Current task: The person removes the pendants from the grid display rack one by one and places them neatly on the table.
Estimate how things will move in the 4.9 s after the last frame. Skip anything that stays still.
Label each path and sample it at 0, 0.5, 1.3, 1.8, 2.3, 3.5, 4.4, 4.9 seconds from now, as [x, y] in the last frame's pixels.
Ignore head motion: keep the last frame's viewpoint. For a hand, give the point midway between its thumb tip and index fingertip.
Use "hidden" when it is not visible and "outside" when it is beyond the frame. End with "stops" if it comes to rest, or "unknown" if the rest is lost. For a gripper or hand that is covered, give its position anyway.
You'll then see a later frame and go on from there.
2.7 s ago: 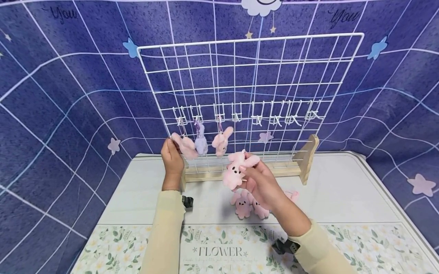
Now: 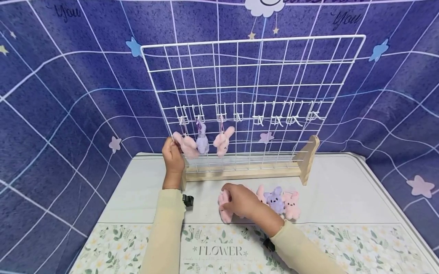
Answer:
pink plush bunny pendant: [222, 142] [222, 142] [222, 142] [222, 142] [223, 145] [224, 158] [220, 185] [219, 189]
right hand: [216, 199] [221, 198] [220, 169] [227, 155] [228, 149] [226, 158] [210, 177] [211, 180]

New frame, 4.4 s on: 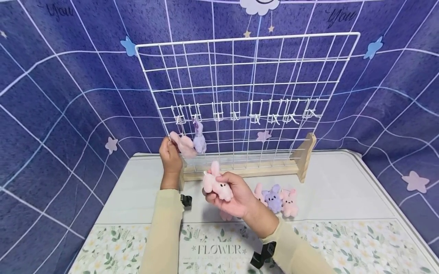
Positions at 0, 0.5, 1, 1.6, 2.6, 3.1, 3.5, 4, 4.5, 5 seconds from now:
pink plush bunny pendant: [217, 184] [217, 189] [212, 193] [211, 202] [211, 206] stops
purple plush bunny pendant: [200, 141] [200, 141] [200, 141] [200, 141] [200, 141] [200, 141] [200, 141] [200, 141] [188, 150] [194, 151]
right hand: [208, 177] [208, 179] [206, 184] [204, 189] [205, 187] [204, 170] [211, 157] [209, 148] [198, 147] [195, 152]

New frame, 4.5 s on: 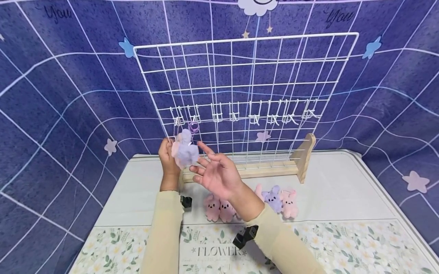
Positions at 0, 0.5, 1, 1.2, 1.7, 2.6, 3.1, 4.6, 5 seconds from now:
purple plush bunny pendant: [187, 151] [194, 153] [194, 163] [194, 165] [200, 168] [204, 165] [204, 171] [198, 199] [199, 206]
right hand: [197, 149] [194, 153] [194, 166] [191, 162] [198, 165] [197, 165] [195, 171] [192, 199] [194, 208]

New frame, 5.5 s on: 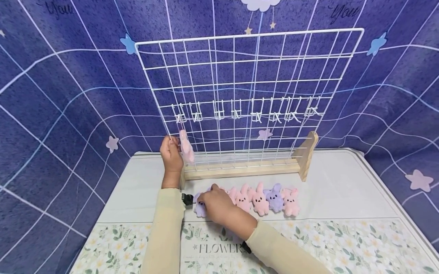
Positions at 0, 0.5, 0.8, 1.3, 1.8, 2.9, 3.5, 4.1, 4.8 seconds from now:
pale pink plush bunny pendant: [186, 147] [186, 147] [191, 148] [192, 151] [195, 144] [198, 162] [196, 181] [186, 190] [184, 209]
right hand: [198, 206] [189, 197] [185, 183] [183, 173] [183, 168] [206, 177] [193, 182] [181, 190] [182, 211]

